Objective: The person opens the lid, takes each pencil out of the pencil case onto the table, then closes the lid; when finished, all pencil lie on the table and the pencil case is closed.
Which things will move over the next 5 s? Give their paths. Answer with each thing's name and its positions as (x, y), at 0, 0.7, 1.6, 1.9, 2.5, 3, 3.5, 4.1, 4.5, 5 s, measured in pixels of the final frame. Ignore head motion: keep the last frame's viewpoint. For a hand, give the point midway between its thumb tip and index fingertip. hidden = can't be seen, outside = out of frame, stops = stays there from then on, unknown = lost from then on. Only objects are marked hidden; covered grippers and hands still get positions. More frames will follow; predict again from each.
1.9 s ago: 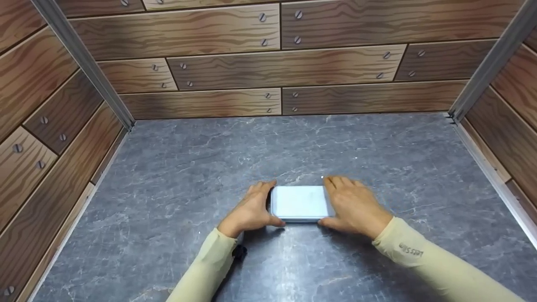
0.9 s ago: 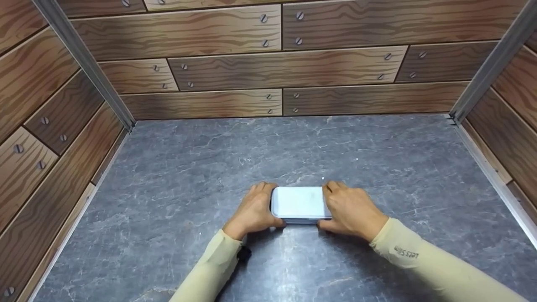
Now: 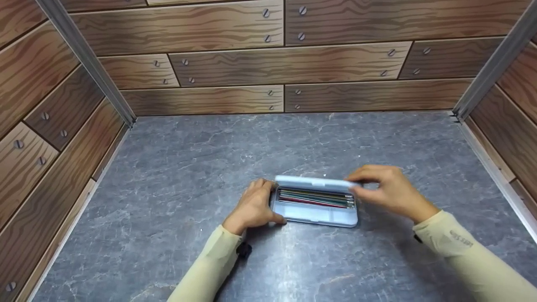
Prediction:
teal pencil: hidden hidden hidden hidden hidden (308, 193) (322, 184) (369, 179) (369, 203) (366, 209)
right hand: (352, 189) (351, 163) (331, 195) (332, 204) (333, 204) (331, 202) (341, 197) (377, 190) (375, 211) (372, 214)

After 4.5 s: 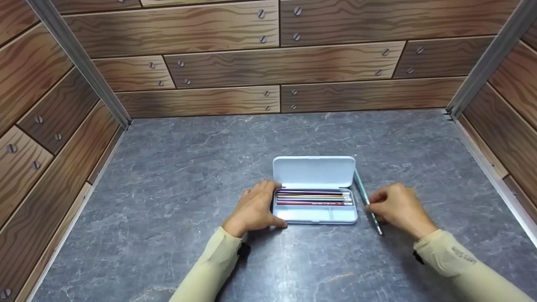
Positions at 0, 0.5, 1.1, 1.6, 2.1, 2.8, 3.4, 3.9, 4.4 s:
teal pencil: (368, 200) (365, 205) (364, 211) stops
teal pencil: hidden hidden hidden hidden hidden hidden (312, 200) (326, 185) (360, 166)
right hand: (372, 209) (369, 213) (365, 201) (336, 196) (332, 202) (332, 206) (333, 204) (347, 193) (378, 183)

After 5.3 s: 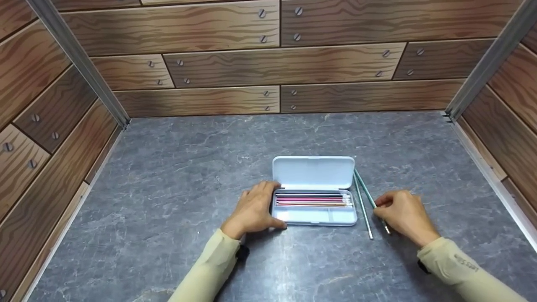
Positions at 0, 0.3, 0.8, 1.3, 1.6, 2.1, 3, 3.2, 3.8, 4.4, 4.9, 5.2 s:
yellow pencil: (313, 206) (313, 206) (313, 206) (313, 206) (313, 206) (312, 205) (320, 187) (326, 180) (378, 177) (378, 198) stops
right hand: (380, 210) (378, 211) (376, 206) (343, 192) (334, 203) (333, 207) (340, 197) (348, 192) (387, 192) (386, 208) (383, 211) (382, 211)

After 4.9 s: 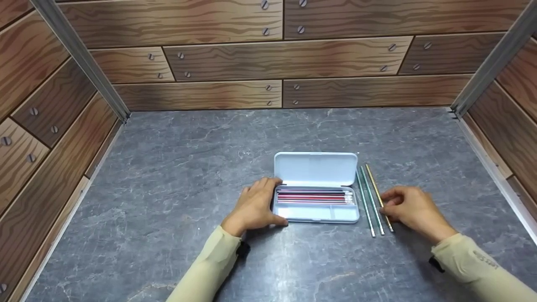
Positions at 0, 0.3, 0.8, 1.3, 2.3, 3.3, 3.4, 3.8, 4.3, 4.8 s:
black pencil: hidden hidden hidden hidden hidden (312, 198) (312, 198) (321, 183) (361, 166) (390, 178)
right hand: (386, 208) (385, 209) (375, 188) (340, 196) (332, 202) (332, 203) (333, 202) (342, 192) (375, 179) (399, 189)

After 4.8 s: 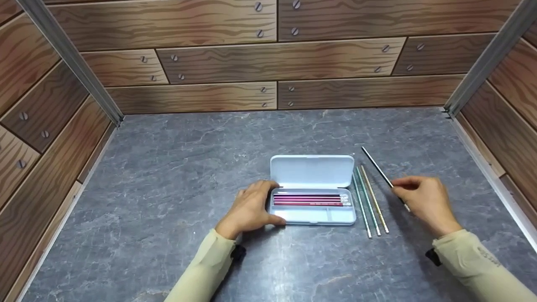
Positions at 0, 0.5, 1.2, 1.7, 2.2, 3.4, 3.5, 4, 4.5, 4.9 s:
black pencil: (386, 179) (384, 195) (380, 198) stops
red pencil: (310, 204) (310, 204) (310, 204) (310, 204) (310, 204) (310, 204) (310, 201) (311, 204) (320, 190) (362, 176)
right hand: (395, 189) (394, 204) (387, 208) (383, 194) (341, 191) (330, 207) (330, 207) (331, 209) (342, 198) (378, 190)

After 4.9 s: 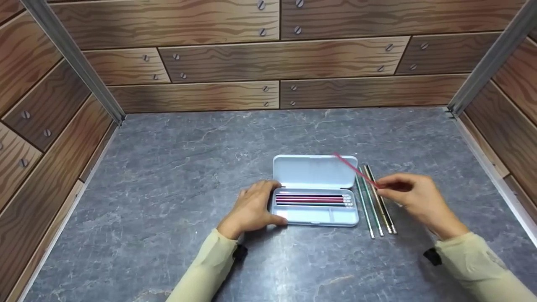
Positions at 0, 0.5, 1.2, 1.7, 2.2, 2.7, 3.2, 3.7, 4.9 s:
red pencil: (365, 176) (390, 179) (390, 194) (388, 198) stops
red pencil: (312, 200) (312, 200) (312, 200) (312, 200) (312, 200) (312, 200) (312, 200) (312, 200) (322, 190)
right hand: (381, 190) (401, 194) (398, 206) (395, 210) (394, 203) (357, 184) (329, 203) (329, 202) (343, 200)

